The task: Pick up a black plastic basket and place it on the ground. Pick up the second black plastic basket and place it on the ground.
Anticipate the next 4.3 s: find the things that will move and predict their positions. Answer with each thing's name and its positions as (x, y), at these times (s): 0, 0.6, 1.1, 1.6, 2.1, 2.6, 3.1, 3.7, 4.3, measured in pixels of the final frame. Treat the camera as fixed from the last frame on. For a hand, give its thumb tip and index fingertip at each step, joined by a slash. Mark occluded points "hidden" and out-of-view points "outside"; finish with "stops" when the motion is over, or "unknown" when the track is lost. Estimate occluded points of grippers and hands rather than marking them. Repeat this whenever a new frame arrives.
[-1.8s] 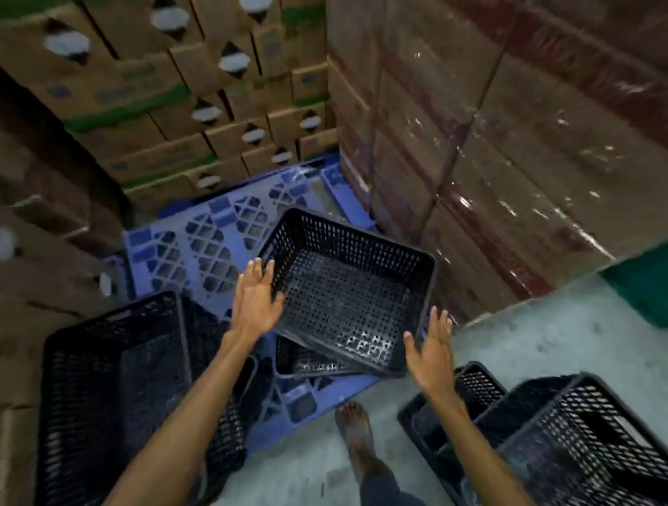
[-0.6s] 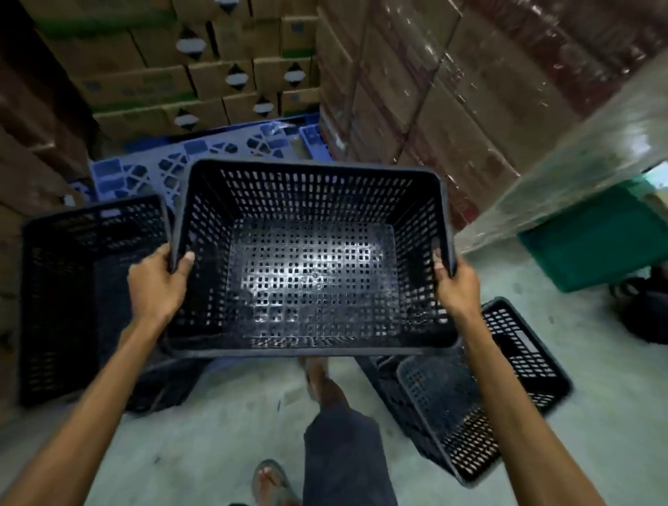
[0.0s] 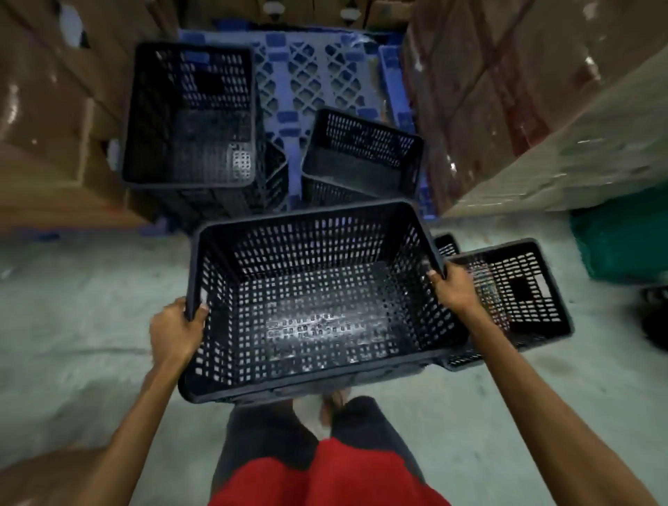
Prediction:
black plastic basket: (318, 305) (294, 334) (307, 300) (307, 313) (314, 300) stops
black plastic basket: (361, 159) (361, 159) (361, 159) (361, 159) (361, 159) (361, 159) (361, 159) (358, 168) (408, 141)
left hand: (204, 308)/(194, 309) (223, 347)/(215, 347) (251, 318)/(247, 319) (262, 335)/(247, 329) (323, 270)/(313, 254) (307, 146)/(301, 133) (309, 144)/(300, 136) (303, 161)/(299, 160) (282, 150)/(269, 151)
right hand: (429, 270)/(433, 273) (364, 318)/(368, 316) (364, 293)/(368, 293) (358, 310)/(369, 294) (386, 268)/(393, 252) (393, 176)/(405, 159) (398, 176)/(414, 171) (411, 189)/(413, 191) (471, 175)/(470, 176)

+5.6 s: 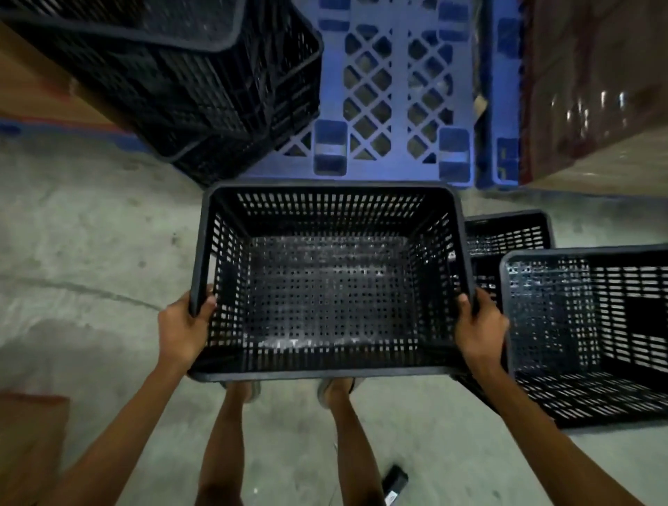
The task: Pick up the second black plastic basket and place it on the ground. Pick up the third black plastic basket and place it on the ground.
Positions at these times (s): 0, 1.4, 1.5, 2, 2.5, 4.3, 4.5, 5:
black plastic basket: (332, 282) (335, 278) (331, 282) (326, 301) stops
black plastic basket: (157, 52) (157, 52) (157, 52) (157, 52) (157, 52) outside outside (240, 210)
left hand: (212, 296)/(205, 287) (229, 283)/(222, 251) (231, 296)/(219, 258) (173, 320)/(139, 263) outside outside outside outside
right hand: (469, 295)/(469, 298) (429, 291)/(448, 250) (421, 298)/(443, 252) (355, 299)/(399, 208) (185, 20)/outside outside/(319, 13) outside outside

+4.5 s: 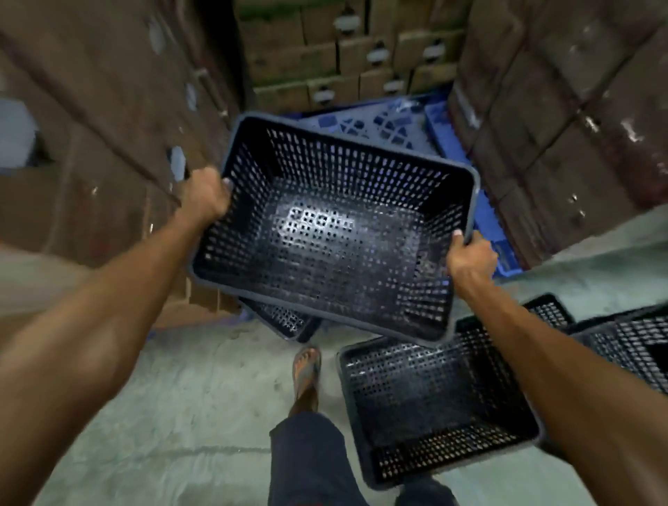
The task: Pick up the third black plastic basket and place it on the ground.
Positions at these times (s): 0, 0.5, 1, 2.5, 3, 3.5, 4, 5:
black plastic basket: (334, 230) (447, 381) (468, 426) (474, 404) (473, 400) (473, 403) (476, 404) (487, 412)
left hand: (229, 177)/(209, 192) (316, 401)/(299, 410) (350, 450)/(336, 458) (363, 419)/(356, 426) (364, 418)/(352, 428) (369, 425)/(351, 424) (388, 456)/(368, 418) (398, 482)/(362, 442)
right hand: (462, 233)/(467, 246) (600, 335)/(604, 340) (592, 371)/(596, 372) (585, 346)/(591, 351) (584, 349)/(591, 353) (571, 367)/(581, 339) (581, 386)/(585, 343) (563, 402)/(566, 367)

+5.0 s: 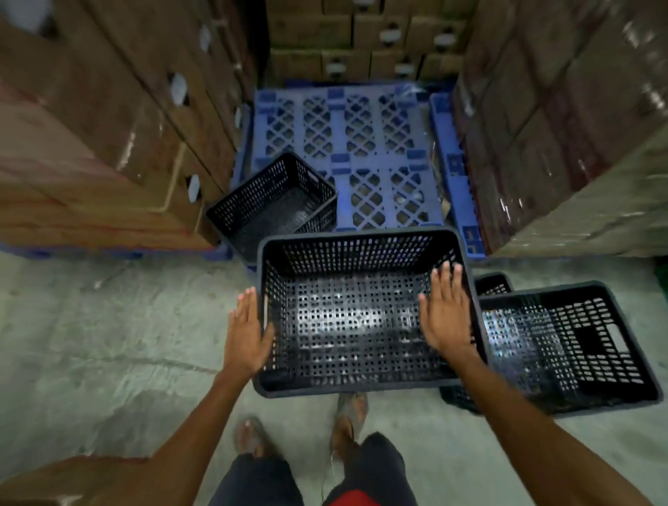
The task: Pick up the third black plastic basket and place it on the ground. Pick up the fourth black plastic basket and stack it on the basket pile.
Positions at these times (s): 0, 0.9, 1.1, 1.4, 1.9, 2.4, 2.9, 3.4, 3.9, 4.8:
black plastic basket: (273, 206) (273, 206) (273, 206) (273, 206) (263, 199) (279, 210) (242, 129) outside (201, 184) (393, 377)
left hand: (270, 322)/(253, 293) (100, 341)/(84, 310) (104, 319)/(91, 290) (133, 259)/(123, 238) (210, 212)/(191, 212) (230, 232)/(228, 235) (171, 162)/(171, 157) outside (9, 106)/(21, 138) (206, 269)/(196, 289)
right hand: (423, 293)/(439, 273) (160, 294)/(179, 263) (159, 255)/(176, 229) (195, 183)/(212, 164) (284, 162)/(288, 145) (307, 162)/(311, 161) (303, 75)/(309, 81) outside (515, 81)/(515, 115) (581, 279)/(581, 299)

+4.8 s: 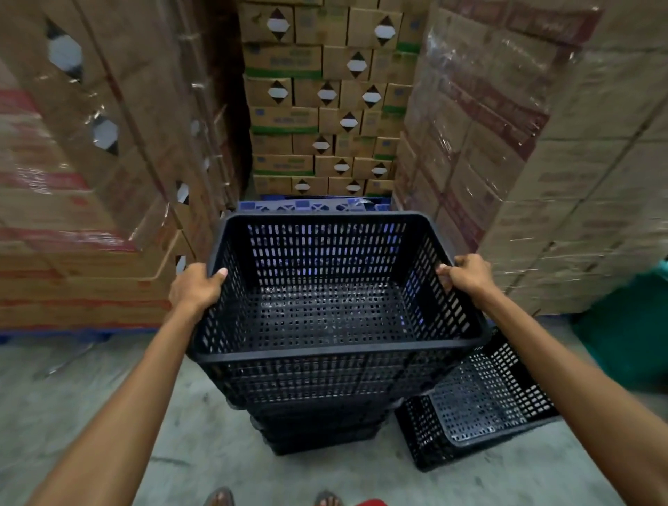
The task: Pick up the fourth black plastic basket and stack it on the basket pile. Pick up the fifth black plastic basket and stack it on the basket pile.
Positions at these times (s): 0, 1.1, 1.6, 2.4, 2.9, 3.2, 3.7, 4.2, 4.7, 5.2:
black plastic basket: (336, 297) (332, 287) (334, 290) (334, 292) (332, 288) (340, 343) stops
left hand: (224, 269)/(213, 287) (225, 265)/(215, 273) (226, 282)/(220, 281) (252, 297)/(217, 249) (234, 290)/(221, 252) (247, 274)/(222, 250) (498, 310)/(490, 279) (504, 396)/(488, 386) (443, 390)/(420, 388) (435, 395)/(428, 407)
right hand: (440, 266)/(444, 278) (423, 252)/(428, 261) (426, 260)/(429, 268) (417, 285)/(430, 240) (411, 281)/(428, 241) (414, 265)/(430, 240) (547, 339)/(570, 322) (584, 381)/(597, 368) (556, 352)/(560, 344) (545, 357)/(548, 363)

